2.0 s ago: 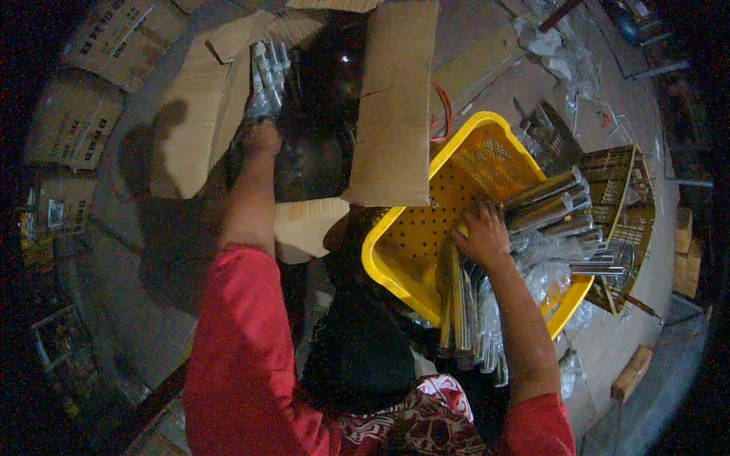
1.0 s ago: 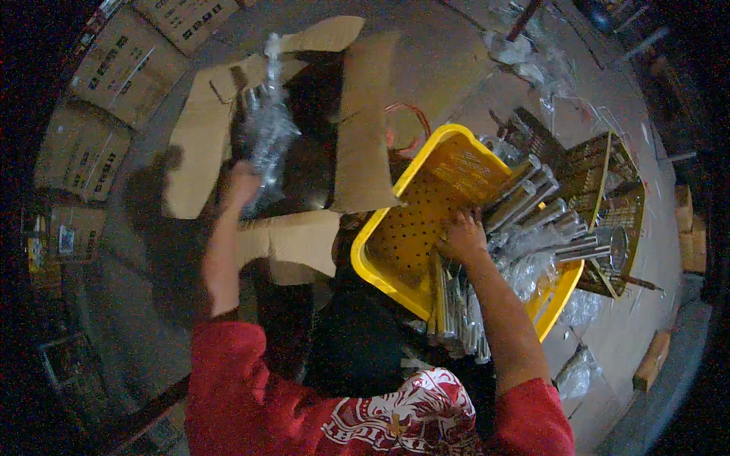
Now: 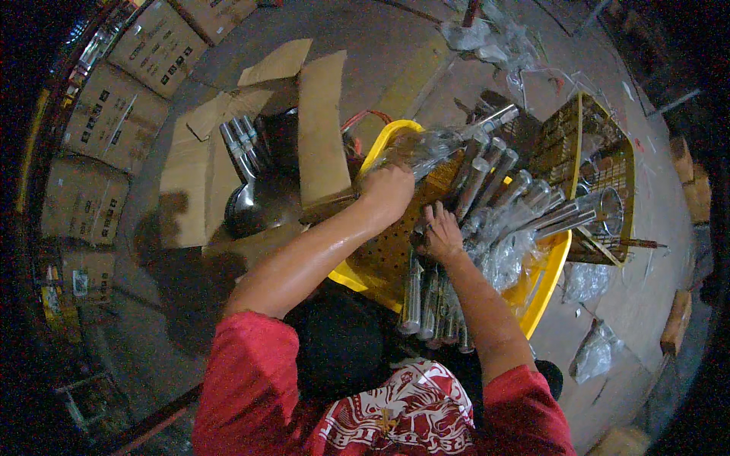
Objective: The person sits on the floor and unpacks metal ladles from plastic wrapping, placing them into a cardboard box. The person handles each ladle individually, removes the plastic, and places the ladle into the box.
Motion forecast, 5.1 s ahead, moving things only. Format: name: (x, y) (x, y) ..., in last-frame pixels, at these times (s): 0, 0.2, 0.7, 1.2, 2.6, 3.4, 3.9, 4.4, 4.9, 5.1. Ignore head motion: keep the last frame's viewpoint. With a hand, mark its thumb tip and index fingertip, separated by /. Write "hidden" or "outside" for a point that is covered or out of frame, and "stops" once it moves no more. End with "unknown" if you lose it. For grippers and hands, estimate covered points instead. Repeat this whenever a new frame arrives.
plastic-wrapped steel ladle: (436, 146) (443, 152) (438, 174) (440, 178) (444, 171) stops
steel ladle: (255, 185) (255, 185) (255, 185) (255, 185) (141, 164) (366, 167) (399, 218) (402, 251) (409, 267) (403, 267)
left hand: (398, 186)/(396, 173) (405, 201)/(403, 187) (413, 217)/(413, 209) (414, 210)/(416, 201) (161, 187)/(149, 193) (357, 187)/(339, 162) (405, 215)/(399, 201) (401, 268)/(412, 255) (394, 282)/(422, 269) (368, 268)/(390, 254)
right hand: (418, 242)/(428, 205) (419, 248)/(427, 208) (421, 239)/(428, 212) (418, 230)/(416, 199) (412, 230)/(416, 213) (411, 234)/(408, 210) (418, 227)/(413, 211) (415, 222)/(409, 201) (404, 223)/(412, 206) (410, 226)/(412, 212)

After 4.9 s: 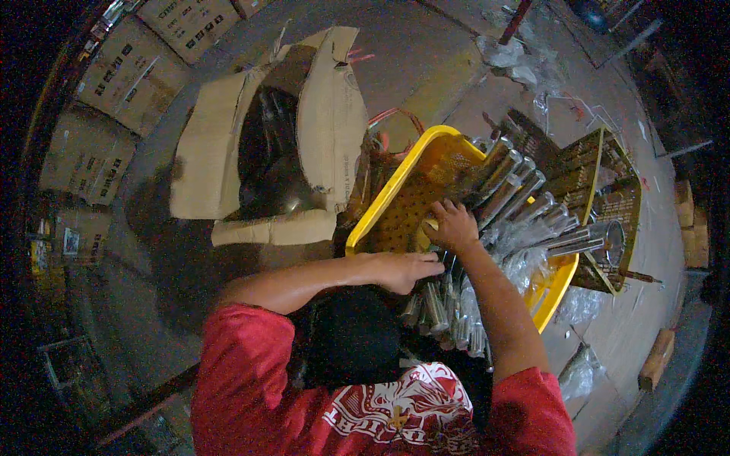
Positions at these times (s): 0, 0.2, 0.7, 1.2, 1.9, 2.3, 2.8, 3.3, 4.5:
steel ladle: hidden hidden hidden (267, 170) (170, 109) (448, 123) (452, 161) (442, 173) (456, 181)
left hand: (411, 281)/(439, 271) (394, 264)/(417, 253) (271, 163)/(270, 156) (264, 172)/(263, 161) (156, 86)/(146, 76) (470, 103)/(426, 103) (460, 164)/(440, 147) (430, 187)/(424, 179) (336, 189)/(347, 181)
right hand: (425, 225)/(433, 209) (430, 228)/(433, 215) (436, 231)/(437, 218) (430, 232)/(433, 217) (426, 228)/(431, 215) (422, 229)/(429, 213) (422, 239)/(439, 208) (424, 237)/(442, 209) (417, 240)/(425, 224)

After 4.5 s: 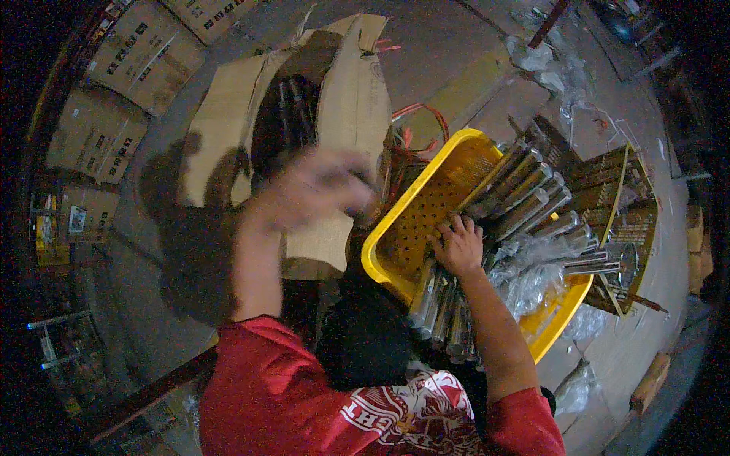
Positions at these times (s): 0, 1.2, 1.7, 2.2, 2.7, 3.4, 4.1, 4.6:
steel ladle: hidden (231, 100) (335, 154) (402, 212) (422, 240) (433, 257) (425, 272) (425, 272)
left hand: (359, 192)/(371, 183) (225, 113)/(215, 101) (339, 166)/(325, 135) (409, 215)/(410, 187) (409, 256)/(429, 233) (419, 287)/(439, 269) (196, 51)/(221, 31) (354, 220)/(334, 209)
right hand: (434, 244)/(443, 227) (435, 240)/(446, 225) (434, 240)/(442, 222) (442, 242)/(446, 222) (440, 246)/(453, 218) (442, 236)/(442, 215) (435, 230)/(440, 219) (439, 230)/(443, 220)

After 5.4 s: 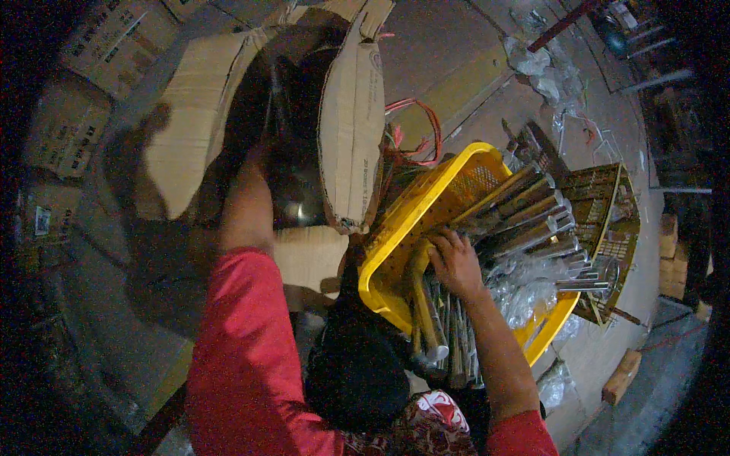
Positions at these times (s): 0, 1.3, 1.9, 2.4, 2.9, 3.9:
steel ladle: (274, 154) (521, 164) (488, 185) (466, 187) (465, 192) (480, 202)
left hand: (275, 159)/(266, 150) (519, 163)/(507, 128) (480, 197)/(462, 183) (467, 194)/(452, 177) (459, 203)/(446, 190) (270, 129)/(270, 130)
right hand: (431, 253)/(435, 239) (421, 244)/(427, 230) (419, 246)/(422, 228) (422, 256)/(426, 226) (415, 255)/(422, 227) (426, 250)/(433, 232)

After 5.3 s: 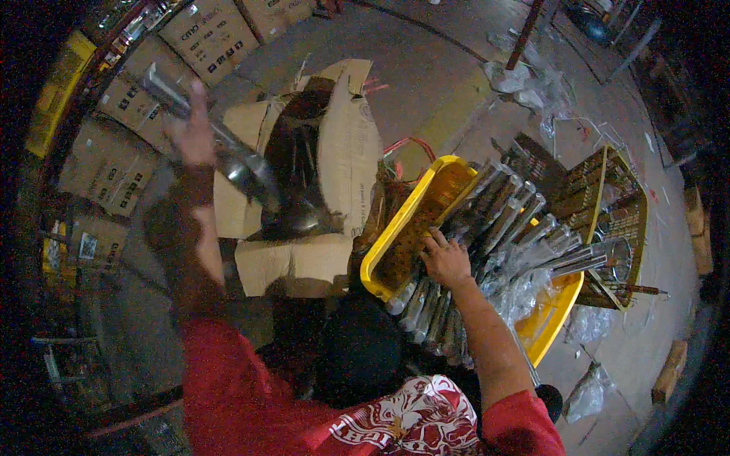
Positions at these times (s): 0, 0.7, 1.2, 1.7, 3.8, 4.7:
steel ladle: (228, 148) (419, 160) (428, 195) (442, 244) (399, 278) (399, 278)
open cardboard box: (299, 171) (299, 171) (299, 171) (299, 171) (313, 177) (283, 174)
left hand: (207, 86)/(196, 91) (446, 79)/(403, 65) (451, 198)/(435, 170) (436, 274)/(454, 241) (395, 150)/(377, 135) (332, 229)/(321, 200)

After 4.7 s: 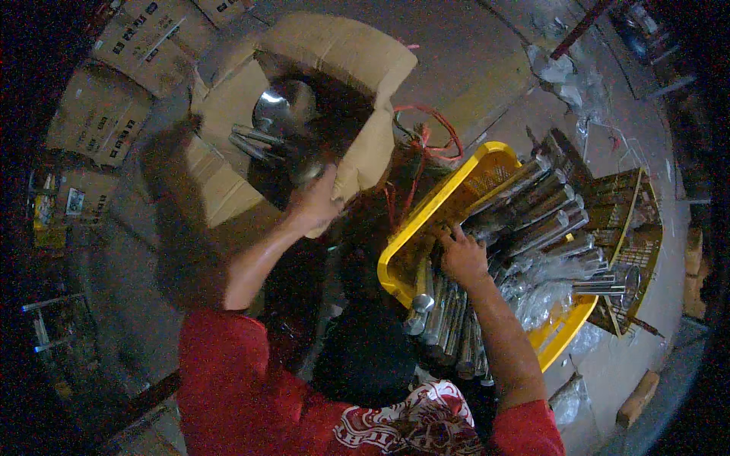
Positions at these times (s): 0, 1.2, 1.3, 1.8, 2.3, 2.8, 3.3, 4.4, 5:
steel ladle: (279, 154) (295, 147) (292, 135) (234, 88) (523, 202) (625, 256) (618, 272) (534, 223) (524, 198)
open cardboard box: (294, 131) (352, 149) stops
left hand: (345, 201)/(335, 164) (304, 130)/(285, 132) (301, 120)/(282, 122) (226, 49)/(198, 36) (526, 84)/(457, 46) (567, 216)/(571, 168) (559, 245)/(580, 207) (523, 218)/(522, 182) (519, 194)/(516, 159)
right hand: (449, 256)/(441, 232) (446, 264)/(441, 239) (444, 263)/(440, 236) (441, 257)/(438, 233) (440, 253)/(434, 236) (434, 251)/(429, 234) (434, 248)/(433, 232) (434, 254)/(431, 235) (439, 257)/(432, 231)

